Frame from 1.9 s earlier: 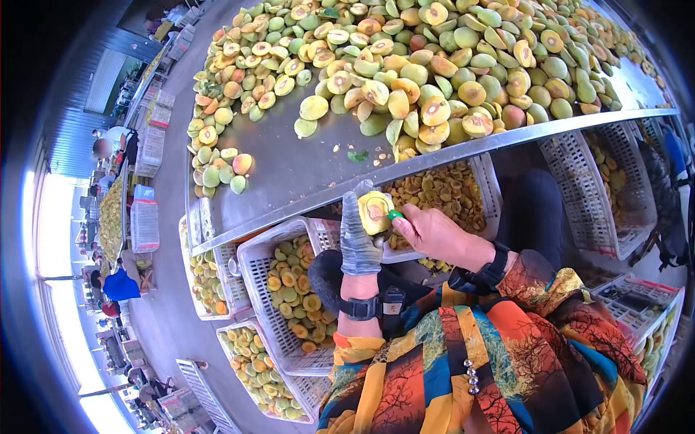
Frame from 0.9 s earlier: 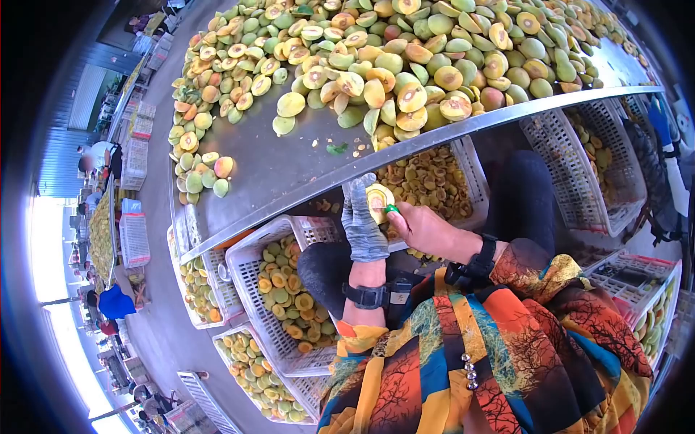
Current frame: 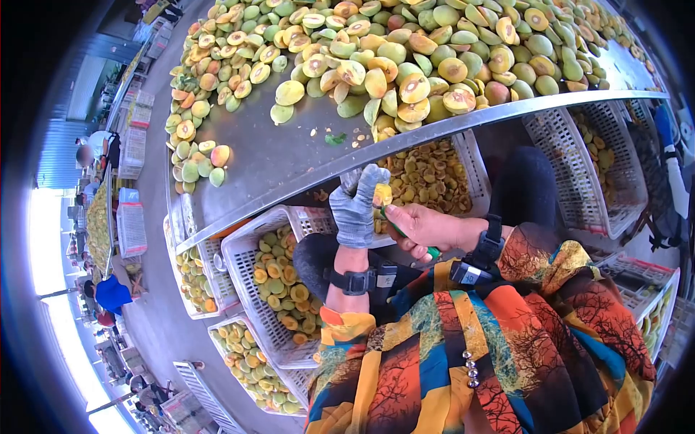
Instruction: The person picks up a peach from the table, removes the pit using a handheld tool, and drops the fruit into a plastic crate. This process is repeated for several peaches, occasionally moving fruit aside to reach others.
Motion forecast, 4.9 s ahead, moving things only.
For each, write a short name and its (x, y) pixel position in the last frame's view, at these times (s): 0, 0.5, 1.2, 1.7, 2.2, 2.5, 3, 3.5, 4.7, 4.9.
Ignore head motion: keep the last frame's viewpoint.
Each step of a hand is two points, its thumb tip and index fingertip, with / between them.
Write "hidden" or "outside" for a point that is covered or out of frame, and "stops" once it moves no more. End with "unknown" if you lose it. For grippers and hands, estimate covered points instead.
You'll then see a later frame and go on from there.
green-handled pitting tool: (395, 227) (396, 235) (412, 187) (417, 187) (430, 174) (427, 177) (438, 154) (381, 188) (380, 219) (385, 231)
yellow-green peach half: (381, 196) (379, 211) (377, 209) (382, 205) (331, 250) hidden hidden hidden hidden hidden
pale yellow peach half: hidden hidden hidden hidden hidden hidden (371, 149) (354, 190) (367, 217) (368, 219)
left hand: (372, 170)/(379, 172) (361, 184)/(380, 188) (370, 183)/(369, 178) (353, 173)/(377, 176) (331, 242)/(313, 219) (287, 196)/(268, 186) (371, 140)/(368, 129) (315, 178)/(349, 165) (348, 174)/(368, 188) (364, 180)/(374, 197)
right hand: (387, 210)/(401, 239) (388, 218)/(394, 248) (408, 195)/(420, 196) (411, 194)/(423, 194) (431, 184)/(441, 183) (428, 188)/(437, 180) (426, 165)/(428, 149) (375, 200)/(380, 197) (381, 226)/(392, 231) (382, 224)/(389, 249)

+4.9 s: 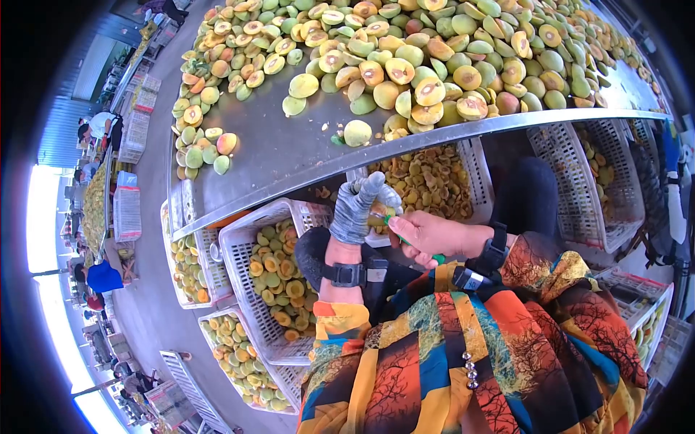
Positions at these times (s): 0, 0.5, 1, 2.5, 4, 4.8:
green-handled pitting tool: (394, 228) (413, 195) (404, 217) (396, 192) (433, 190) (451, 168)
pale yellow peach half: (379, 215) (374, 201) (283, 252) hidden hidden hidden
pale green peach half: (357, 133) (357, 133) (357, 133) (382, 177) (339, 211) hidden
left hand: (379, 176)/(386, 193) (335, 174)/(374, 175) (254, 239)/(269, 233) (349, 161)/(369, 148) (305, 195)/(333, 192) (353, 92)/(344, 87)
right hand: (392, 221)/(396, 247) (408, 203)/(417, 205) (400, 228)/(410, 222) (396, 203)/(412, 204) (427, 198)/(441, 198) (446, 181)/(457, 180)

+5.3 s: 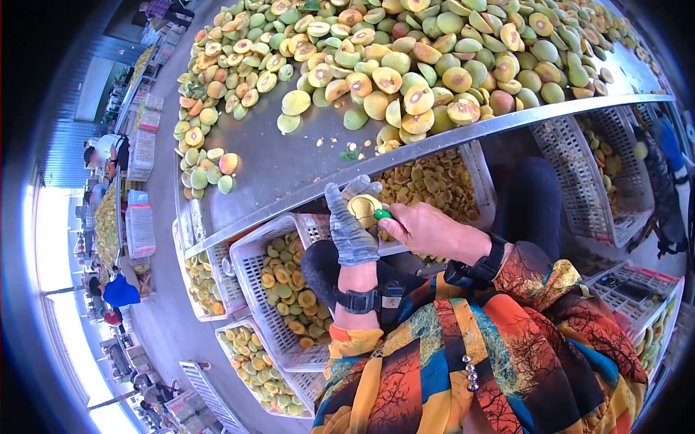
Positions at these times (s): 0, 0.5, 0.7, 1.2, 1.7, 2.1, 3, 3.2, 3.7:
green-handled pitting tool: (380, 214) (380, 222) (370, 226) (375, 227) (400, 246) (421, 208) (389, 206) (388, 212) (383, 219)
small yellow peach half: (364, 210) (358, 215) (329, 223) (359, 216) (301, 258) hidden hidden hidden hidden
green peach half: (355, 118) (355, 118) (355, 118) (355, 118) (355, 118) (355, 118) (369, 199) (370, 204) (368, 209)
left hand: (326, 187)/(360, 180) (314, 194)/(357, 195) (282, 209)/(333, 201) (317, 196)/(360, 202) (284, 240)/(302, 237) (328, 147)/(313, 125) (328, 175)/(370, 171) (332, 176)/(373, 180) (344, 175)/(373, 188)
right hand: (382, 223)/(399, 222) (383, 230)/(398, 233) (373, 234)/(389, 235) (376, 230)/(392, 243) (398, 237)/(405, 270) (427, 219)/(432, 207) (393, 217)/(410, 211) (390, 219)/(408, 217) (384, 226)/(398, 228)

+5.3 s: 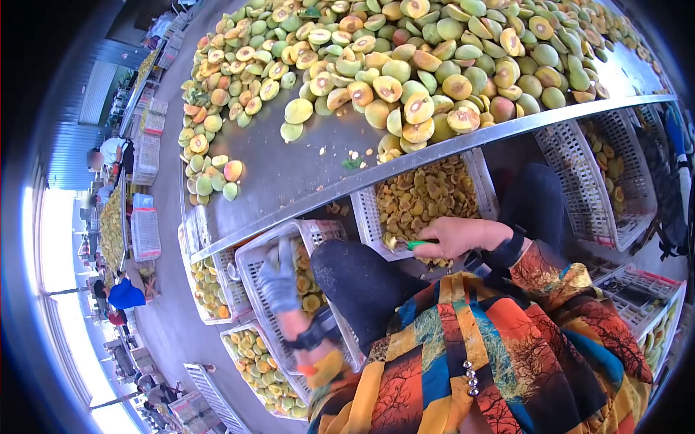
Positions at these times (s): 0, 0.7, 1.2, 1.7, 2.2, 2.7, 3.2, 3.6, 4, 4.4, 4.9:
green-handled pitting tool: (413, 245) (448, 193) (408, 190) (396, 222) (395, 241) (395, 232) (424, 225) (397, 214) (411, 214) (390, 220) (427, 191)
yellow peach half: hidden (374, 127) (390, 209) (378, 220) (386, 233) (382, 226) (370, 214) (378, 220) (382, 213) (377, 230) (359, 281)
left hand: (292, 248)/(279, 237) (376, 128)/(367, 112) (370, 198)/(377, 194) (354, 201)/(371, 197) (370, 203)/(390, 204) (349, 197)/(385, 205) (332, 196)/(368, 191) (348, 199)/(370, 196) (395, 216)/(373, 193) (354, 211)/(370, 203) (352, 264)/(347, 241)
right hand: (417, 244)/(432, 253) (442, 206)/(451, 204) (398, 208)/(403, 195) (398, 229)/(413, 225) (395, 243)/(410, 242) (392, 236)/(402, 245) (420, 220)/(429, 242) (397, 217)/(406, 218) (399, 219)/(401, 226) (393, 230)/(403, 229) (428, 204)/(441, 200)

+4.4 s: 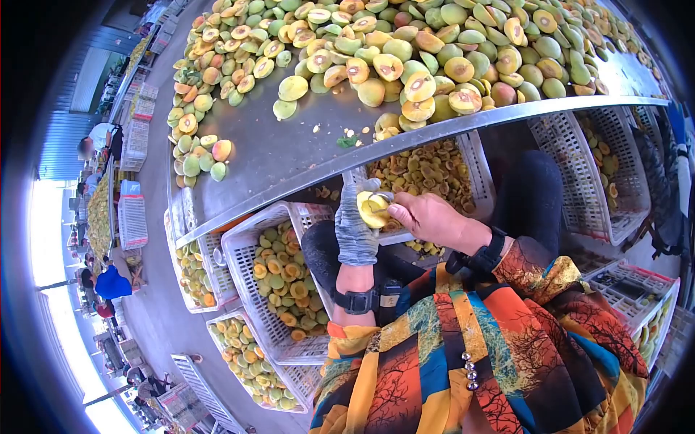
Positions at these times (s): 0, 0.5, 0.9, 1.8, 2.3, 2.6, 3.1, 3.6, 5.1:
green-handled pitting tool: (388, 199) (426, 172) (444, 180) (403, 162) (389, 179) (388, 194) (384, 204) (383, 215) (413, 203)
yellow peach half: (374, 209) (354, 263) hidden hidden hidden hidden hidden hidden hidden
yellow-orange peach half: (387, 124) (387, 124) (387, 124) (309, 159) (365, 175) (371, 187) (370, 194) (374, 198) (372, 203)
left hand: (350, 188)/(367, 181) (347, 244)/(341, 220) (351, 140)/(337, 122) (272, 142)/(307, 129) (325, 154)/(364, 148) (335, 156)/(369, 164) (328, 166)/(371, 173) (341, 158)/(380, 181) (372, 198)/(374, 186)
right hand: (391, 209)/(401, 209) (427, 185)/(440, 182) (443, 193)/(447, 184) (408, 171)/(412, 165) (388, 189)/(407, 189) (389, 204)/(406, 202) (383, 209)/(398, 218) (385, 214)/(398, 238) (416, 208)/(428, 210)

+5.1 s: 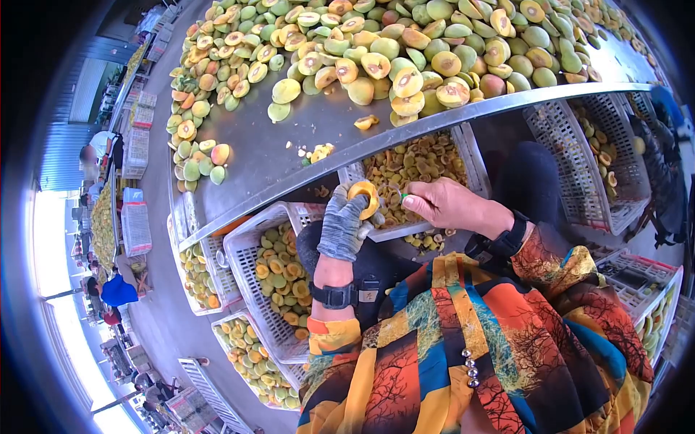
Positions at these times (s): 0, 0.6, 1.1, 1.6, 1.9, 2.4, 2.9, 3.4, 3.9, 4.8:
green-handled pitting tool: (403, 196) (399, 198) (421, 180) (443, 163) (394, 153) (371, 179) (378, 195) (382, 189) (383, 196) (384, 219)
orange blushed peach half: (361, 91) (361, 91) (361, 91) (347, 90) (353, 173) (353, 183) (360, 188) (366, 182) (366, 189) (374, 197)
left hand: (363, 194)/(365, 182) (370, 207)/(374, 202) (276, 245)/(258, 231) (362, 93)/(347, 82) (327, 136)/(354, 142) (327, 176)/(342, 164) (331, 170)/(348, 161) (337, 162)/(356, 154) (345, 160)/(362, 161) (359, 170)/(376, 177)
right hand: (405, 201)/(418, 203) (407, 207)/(419, 195) (439, 186)/(439, 181) (444, 178)/(444, 161) (386, 170)/(385, 145) (364, 187)/(374, 184) (379, 205)/(397, 201) (382, 201)/(400, 197) (385, 207)/(403, 201) (381, 212)/(392, 239)

